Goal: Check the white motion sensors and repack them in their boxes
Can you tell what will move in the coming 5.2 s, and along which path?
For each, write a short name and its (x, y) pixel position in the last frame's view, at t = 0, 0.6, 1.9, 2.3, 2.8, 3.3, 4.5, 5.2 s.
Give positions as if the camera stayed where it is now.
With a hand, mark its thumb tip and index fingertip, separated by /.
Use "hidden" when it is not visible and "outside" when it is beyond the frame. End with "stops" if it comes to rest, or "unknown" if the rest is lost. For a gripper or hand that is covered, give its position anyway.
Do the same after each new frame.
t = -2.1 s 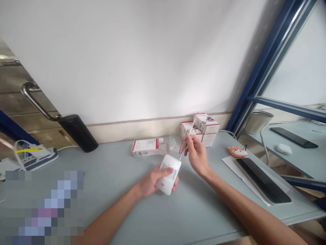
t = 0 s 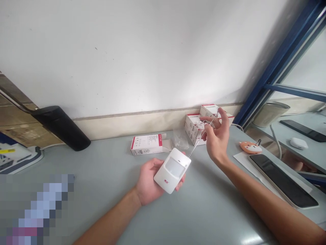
white motion sensor with antenna: (172, 171) (162, 163) (163, 160) (161, 160) (167, 166) (168, 160) (171, 149) (170, 152)
clear plastic bag: (180, 140) (180, 140) (192, 139) (193, 135) (189, 143) (176, 141) (172, 145) (170, 149)
left hand: (166, 160)/(184, 156) (157, 149)/(171, 152) (157, 149)/(171, 152) (155, 149)/(168, 151) (162, 153)/(176, 158) (167, 152)/(169, 151) (172, 159)/(170, 149) (175, 158)/(170, 149)
right hand: (207, 125)/(219, 108) (179, 146)/(171, 144) (205, 126)/(200, 128) (206, 123)/(199, 128) (199, 130)/(193, 133) (190, 131)/(172, 135) (173, 166)/(169, 154) (171, 169)/(170, 159)

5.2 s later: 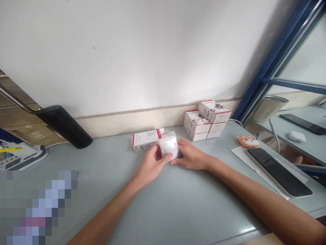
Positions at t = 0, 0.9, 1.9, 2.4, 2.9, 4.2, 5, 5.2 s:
white motion sensor with antenna: (169, 147) (162, 141) (164, 151) (165, 142) (161, 167) (178, 139) hidden hidden
clear plastic bag: (169, 144) (167, 140) (165, 150) (167, 142) (162, 166) (178, 138) hidden hidden
red and white sensor box: (146, 140) (146, 140) (146, 140) (146, 140) (146, 140) (157, 152) stops
left hand: (173, 153)/(169, 144) (165, 150)/(153, 130) (156, 141)/(164, 138) (153, 139)/(163, 148) (160, 145)/(162, 154) (160, 155)/(163, 148) (167, 154)/(152, 137) (167, 156)/(150, 140)
right hand: (170, 163)/(169, 154) (177, 137)/(179, 137) (176, 140)/(180, 147) (180, 133)/(182, 141) (166, 185)/(154, 150) (170, 144)/(182, 125) (169, 157)/(164, 141) (169, 156)/(171, 139)

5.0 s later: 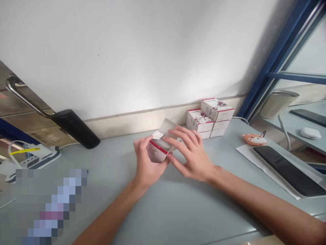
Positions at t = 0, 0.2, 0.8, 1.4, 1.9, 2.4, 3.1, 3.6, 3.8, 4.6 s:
red and white sensor box: (159, 150) (160, 149) (164, 154) (170, 154) (170, 156) (165, 158) (161, 156) (160, 153) (162, 153) (165, 154)
left hand: (169, 153)/(153, 136) (169, 155)/(152, 139) (170, 164)/(161, 144) (175, 161)/(165, 142) (178, 168)/(172, 154) (174, 159)/(160, 147) (171, 157)/(162, 156) (164, 152)/(158, 144) (165, 153)/(160, 148) (166, 155)/(165, 153)
right hand: (170, 155)/(165, 140) (170, 155)/(171, 138) (170, 159)/(176, 128) (173, 160)/(164, 154) (195, 124)/(190, 118) (198, 121)/(194, 119) (174, 157)/(166, 157) (173, 156)/(160, 149) (171, 159)/(163, 152) (174, 155)/(165, 157)

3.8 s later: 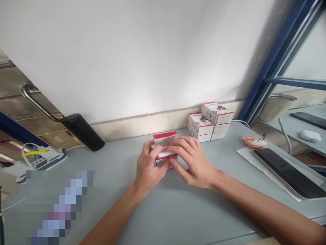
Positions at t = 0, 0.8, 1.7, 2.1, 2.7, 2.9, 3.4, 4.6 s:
red and white sensor box: (165, 154) (168, 155) (167, 153) (173, 154) (172, 154) (172, 153) (172, 153) (174, 161)
left hand: (168, 154)/(163, 149) (169, 156)/(168, 154) (171, 153)/(165, 149) (175, 158)/(170, 153) (175, 157)/(172, 154) (175, 158)/(173, 155) (175, 156)/(170, 147) (176, 158)/(167, 135)
right hand: (173, 160)/(166, 153) (177, 156)/(168, 158) (211, 126)/(205, 124) (190, 140)/(189, 143) (181, 148)/(176, 144) (180, 150)/(179, 142) (181, 142)/(178, 141) (180, 145)/(177, 143)

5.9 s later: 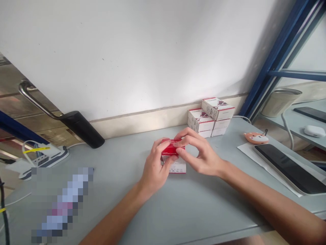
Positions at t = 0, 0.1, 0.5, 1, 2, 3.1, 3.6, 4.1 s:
red and white sensor box: (174, 157) (174, 156) (172, 156) (165, 151) (148, 133) (147, 135) stops
red and white sensor box: (201, 120) (201, 120) (201, 120) (201, 120) (201, 120) (192, 122) (172, 140) (183, 147)
left hand: (172, 155)/(171, 142) (172, 154)/(171, 142) (167, 149)/(167, 141) (147, 146)/(149, 141) (154, 142)/(156, 131) (161, 143)/(163, 134) (176, 156)/(174, 139) (168, 159)/(190, 153)
right hand: (179, 150)/(178, 152) (178, 148)/(178, 151) (174, 159)/(168, 146) (168, 167)/(161, 158) (151, 149)/(145, 138) (200, 132)/(201, 121) (190, 155)/(190, 128) (194, 149)/(187, 141)

